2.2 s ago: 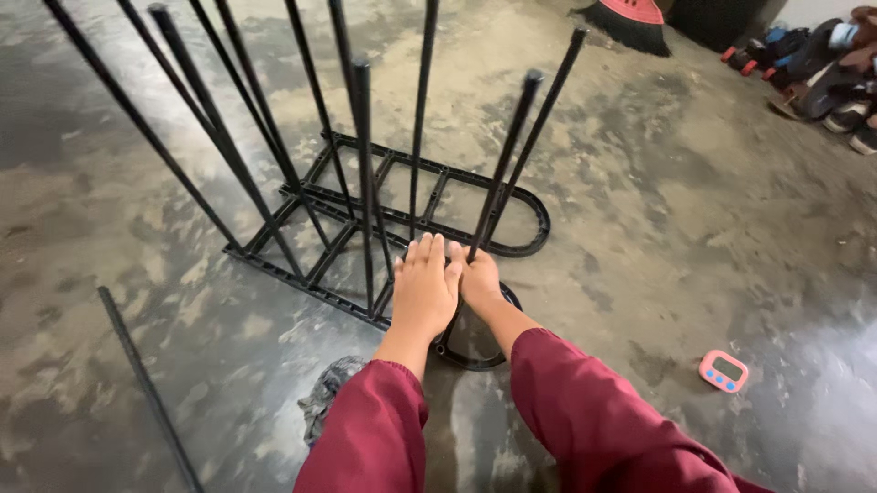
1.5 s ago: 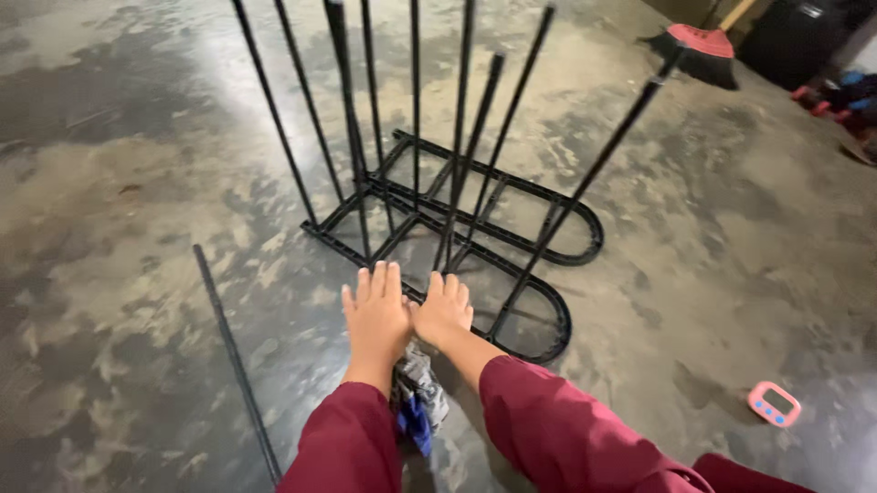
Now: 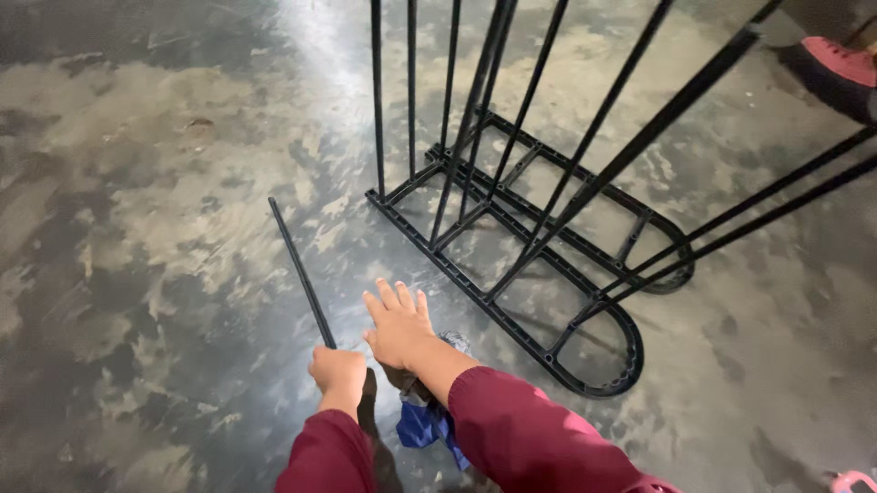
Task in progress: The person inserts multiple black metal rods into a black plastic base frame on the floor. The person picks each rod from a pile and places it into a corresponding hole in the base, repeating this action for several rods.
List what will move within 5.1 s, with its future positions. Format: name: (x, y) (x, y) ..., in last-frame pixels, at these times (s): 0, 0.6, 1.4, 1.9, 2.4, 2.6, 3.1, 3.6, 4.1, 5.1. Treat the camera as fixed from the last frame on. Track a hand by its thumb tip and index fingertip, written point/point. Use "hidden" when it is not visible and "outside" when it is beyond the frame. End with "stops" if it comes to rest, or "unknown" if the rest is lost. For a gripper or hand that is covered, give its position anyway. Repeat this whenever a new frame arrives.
black metal rod: (310, 296) (423, 175) (661, 187) (664, 230) (619, 226) (633, 224) (636, 222) (654, 239) (711, 229) (713, 222)
black plastic base frame with upright rods: (504, 274) (504, 274) (504, 274) (504, 274) (523, 262) (523, 261) (545, 255) (540, 255) (575, 252) (575, 252)
left hand: (345, 350)/(328, 349) (446, 276)/(437, 276) (599, 281)/(585, 252) (611, 297)/(603, 285) (594, 289)/(582, 288) (609, 294)/(594, 294) (623, 292)/(611, 294) (622, 301)/(608, 304) (626, 298)/(614, 288) (622, 297)/(610, 297)
right hand: (366, 333)/(367, 292) (409, 243)/(412, 211) (609, 209)/(607, 215) (617, 283)/(617, 261) (635, 260)/(638, 261) (626, 255)/(624, 263) (653, 240)/(655, 240) (638, 277)/(650, 263) (656, 249)/(662, 270) (662, 260)/(663, 261)

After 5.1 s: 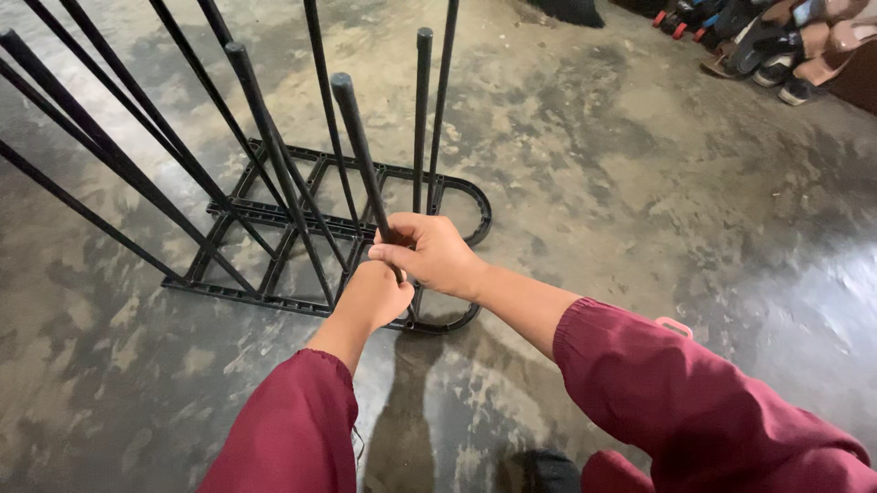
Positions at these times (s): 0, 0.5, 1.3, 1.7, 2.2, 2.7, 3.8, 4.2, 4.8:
black metal rod: (378, 208) (395, 222) (411, 232) (405, 231) (410, 228) (416, 226) (423, 209) (422, 213) (420, 219)
left hand: (405, 282)/(397, 285) (407, 288)/(399, 289) (417, 287)/(410, 286) (413, 287)/(406, 284) (416, 283)/(410, 283) (419, 284)/(412, 281) (383, 215)/(382, 217) (413, 53)/(426, 127) (426, 86)/(438, 122)
right hand: (375, 252)/(382, 250) (384, 264)/(388, 259) (377, 240)/(403, 276) (374, 238)/(397, 273) (379, 235)/(402, 267) (383, 233)/(404, 266) (386, 219)/(401, 246) (391, 182)/(386, 181) (456, 37)/(402, 120)

